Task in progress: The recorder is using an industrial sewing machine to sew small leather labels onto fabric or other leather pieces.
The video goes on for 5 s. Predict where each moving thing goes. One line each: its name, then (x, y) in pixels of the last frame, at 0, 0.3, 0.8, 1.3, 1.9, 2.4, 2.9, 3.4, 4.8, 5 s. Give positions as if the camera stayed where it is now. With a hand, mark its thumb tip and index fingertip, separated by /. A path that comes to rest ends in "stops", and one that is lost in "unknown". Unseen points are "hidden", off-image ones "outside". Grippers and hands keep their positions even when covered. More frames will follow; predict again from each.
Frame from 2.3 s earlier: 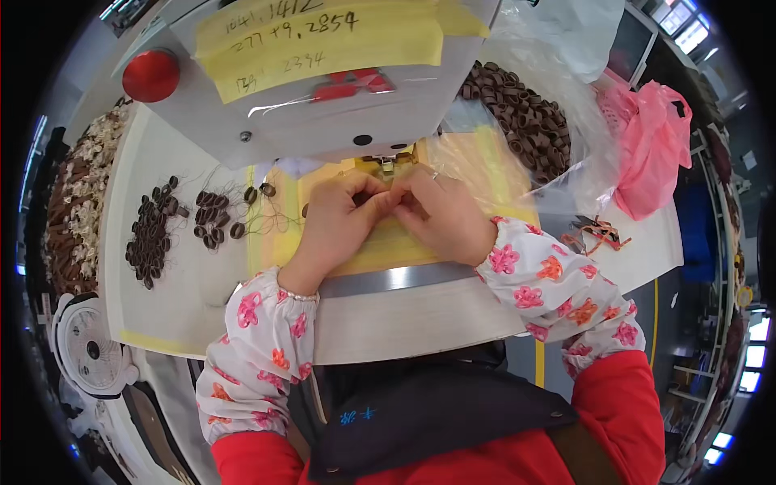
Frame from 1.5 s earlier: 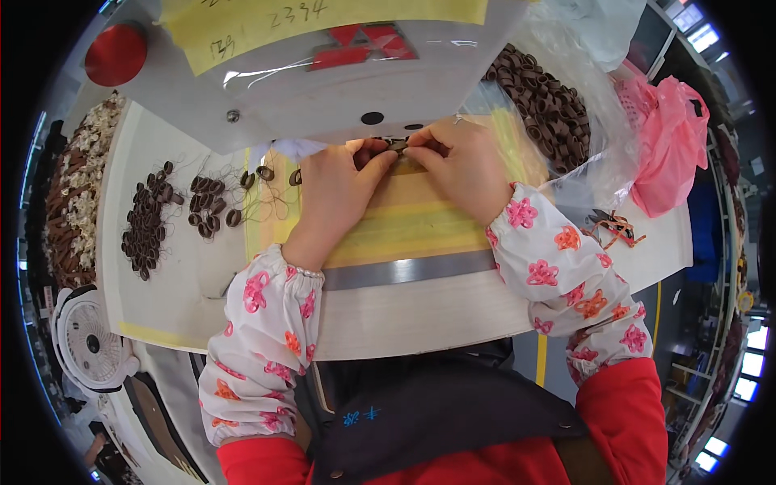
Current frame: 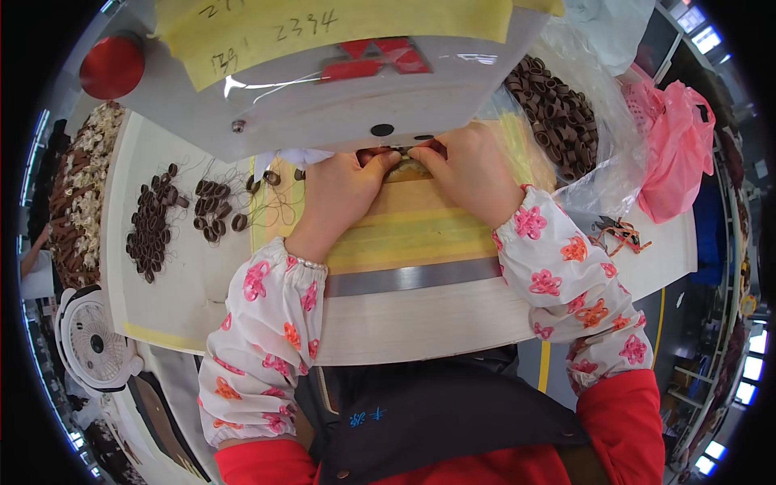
small brown leather loop: (403, 153) (403, 152) (404, 152) (415, 181) (394, 174) (408, 154) (404, 153) (397, 154) hidden (252, 212)
left hand: (391, 157)/(379, 156) (392, 158)/(377, 156) (385, 158)/(369, 152) (391, 202)/(403, 187) (391, 181)/(392, 165) (398, 159)/(384, 158) (395, 156)/(380, 156) (389, 154)/(372, 163) (349, 188)/(349, 156) (385, 169)/(372, 147)
right hand: (420, 152)/(429, 149) (419, 154)/(427, 151) (416, 151)/(428, 145) (415, 182)/(420, 172) (404, 176)/(414, 173) (421, 155)/(428, 151) (420, 153)/(429, 149) (415, 154)/(424, 150) (528, 123)/(535, 118) (550, 117)/(547, 111)

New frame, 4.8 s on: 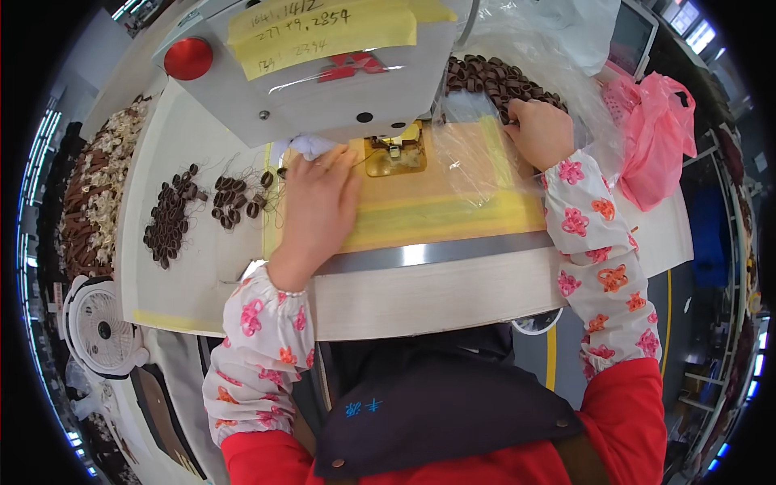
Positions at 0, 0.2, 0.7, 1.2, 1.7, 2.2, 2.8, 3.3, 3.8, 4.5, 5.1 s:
small brown leather loop: hidden hidden (414, 159) (411, 177) (399, 171) (405, 168) (402, 151) (400, 152) (401, 153) (399, 151) (410, 179)
left hand: (352, 180)/(352, 153) (383, 166)/(372, 148) (380, 156)/(376, 153) (403, 190)/(402, 169) (399, 173)/(393, 165) (398, 167)/(393, 162) (394, 159)/(381, 157) (392, 154)/(378, 156) (391, 155)/(376, 158) (391, 152)/(377, 153) (388, 180)/(393, 171)
right hand: (512, 125)/(517, 120) (529, 116)/(526, 112) (414, 169)/(411, 159) (417, 175)/(413, 163) (411, 181)/(408, 161) (410, 180)/(410, 158) (414, 153)/(417, 147) (410, 151)/(416, 146) (413, 149)/(419, 148) (409, 149)/(414, 145) (405, 192)/(410, 185)

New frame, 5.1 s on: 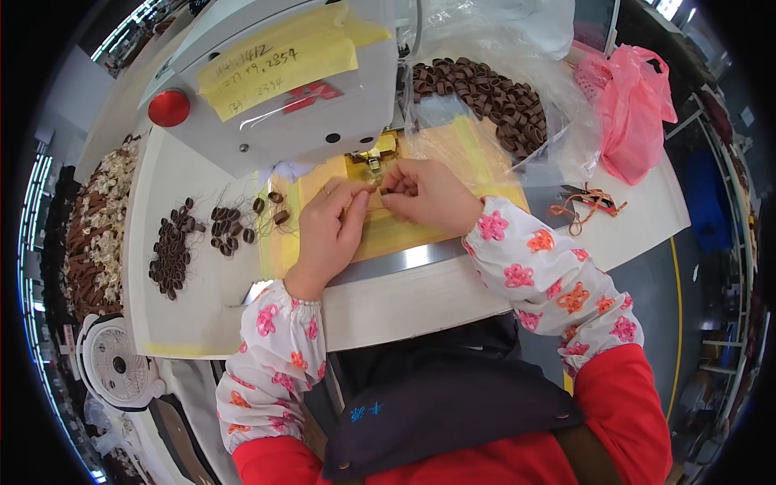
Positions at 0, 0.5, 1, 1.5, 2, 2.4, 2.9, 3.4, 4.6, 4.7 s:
small brown leather loop: (387, 192) (361, 180) (366, 168) (367, 164) (366, 164) (363, 165) (358, 165) (338, 195) (294, 191) (294, 191)
left hand: (365, 197)/(369, 187) (367, 191)/(362, 181) (368, 178)/(362, 172) (367, 172)/(360, 176) (366, 172)/(358, 176) (362, 172)/(354, 176) (366, 173)/(357, 177) (335, 198)/(319, 217) (359, 186)/(362, 187) (359, 186)/(362, 187)
right hand: (383, 205)/(388, 198) (377, 179)/(389, 178) (384, 170)/(387, 163) (385, 166)/(390, 161) (384, 165)/(390, 159) (381, 165)/(386, 157) (384, 165)/(392, 162) (455, 117)/(459, 112) (390, 187)/(387, 171) (390, 188)/(386, 172)

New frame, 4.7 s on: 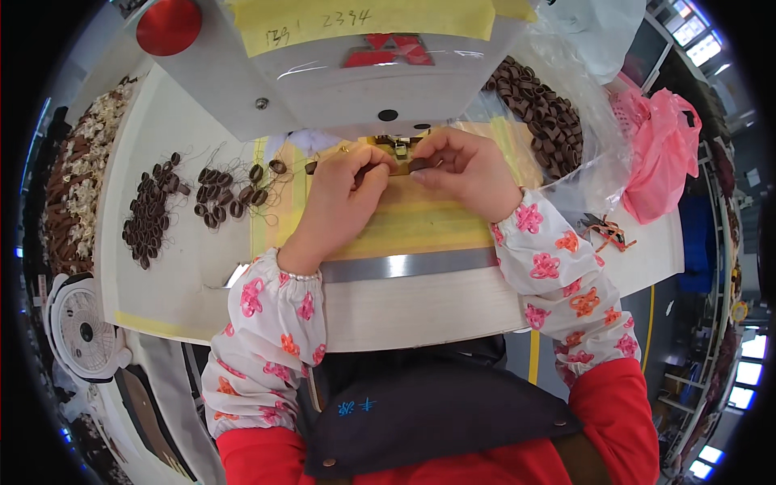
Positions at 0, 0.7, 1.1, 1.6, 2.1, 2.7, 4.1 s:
small brown leather loop: (418, 165) (407, 172) (405, 177) (412, 180) (399, 179) (401, 150) (399, 149)
left hand: (383, 169)/(384, 170) (393, 178)/(393, 177) (398, 173)/(391, 184) (410, 194)/(406, 175) (400, 176)/(395, 174) (397, 156)/(386, 151) (391, 152)/(376, 153)
right hand: (417, 178)/(415, 159) (413, 182)/(407, 160) (413, 174)/(406, 166) (418, 179)/(419, 170) (411, 189)/(414, 170) (413, 157)/(415, 148) (418, 145)/(421, 146)

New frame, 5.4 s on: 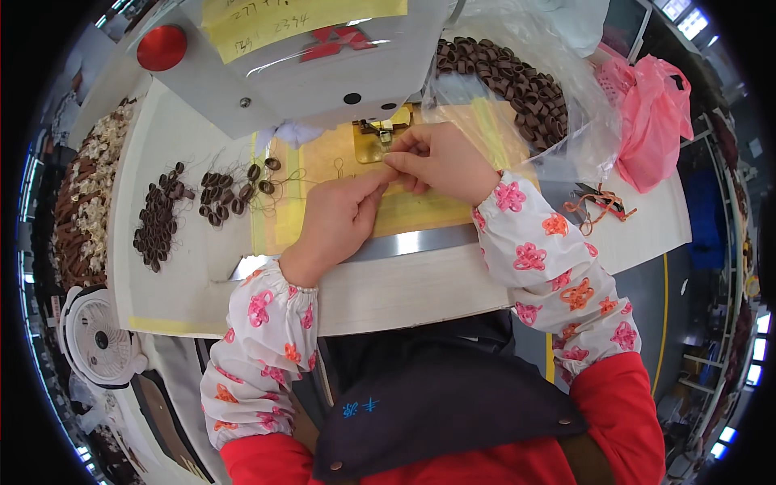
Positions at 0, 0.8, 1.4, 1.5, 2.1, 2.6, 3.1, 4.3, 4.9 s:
small brown leather loop: (388, 161) (378, 157) (388, 140) (389, 140) (387, 140) (385, 140) (384, 137) (297, 172) (297, 172)
small brown leather loop: hidden hidden hidden hidden hidden hidden hidden (537, 86) (403, 147)
left hand: (381, 189)/(391, 176) (379, 165)/(378, 151) (378, 145)/(368, 147) (378, 143)/(369, 146) (380, 142)/(364, 153) (377, 143)/(363, 151) (382, 134)/(369, 144) (370, 153)/(354, 142) (362, 150)/(364, 148)
right hand: (390, 163)/(397, 163) (389, 152)/(397, 153) (402, 138)/(407, 135) (403, 137)/(409, 135) (402, 137)/(407, 134) (400, 139)/(407, 133) (396, 138)/(404, 136) (540, 90)/(548, 83) (408, 149)/(393, 140)

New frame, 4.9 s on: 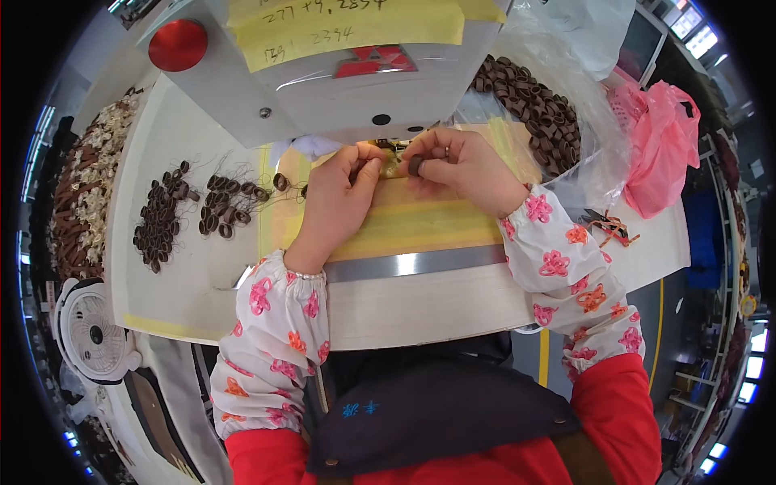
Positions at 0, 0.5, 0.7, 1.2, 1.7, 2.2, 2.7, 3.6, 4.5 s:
small brown leather loop: (416, 165) (411, 178) (405, 175) (404, 175) (382, 186) (402, 178) (399, 158) stops
left hand: (374, 165)/(376, 163) (395, 180)/(392, 182) (397, 179)/(397, 179) (397, 182)/(397, 183) (404, 194)/(396, 189) (394, 182)/(388, 184) (394, 166)/(384, 160) (390, 156)/(376, 160) (393, 155)/(379, 160)
right hand: (421, 168)/(406, 157) (416, 181)/(408, 168) (410, 186)/(404, 168) (415, 181)/(401, 168) (407, 201)/(391, 173) (409, 184)/(409, 168) (411, 161)/(416, 155) (414, 153)/(420, 151) (410, 154)/(420, 151)

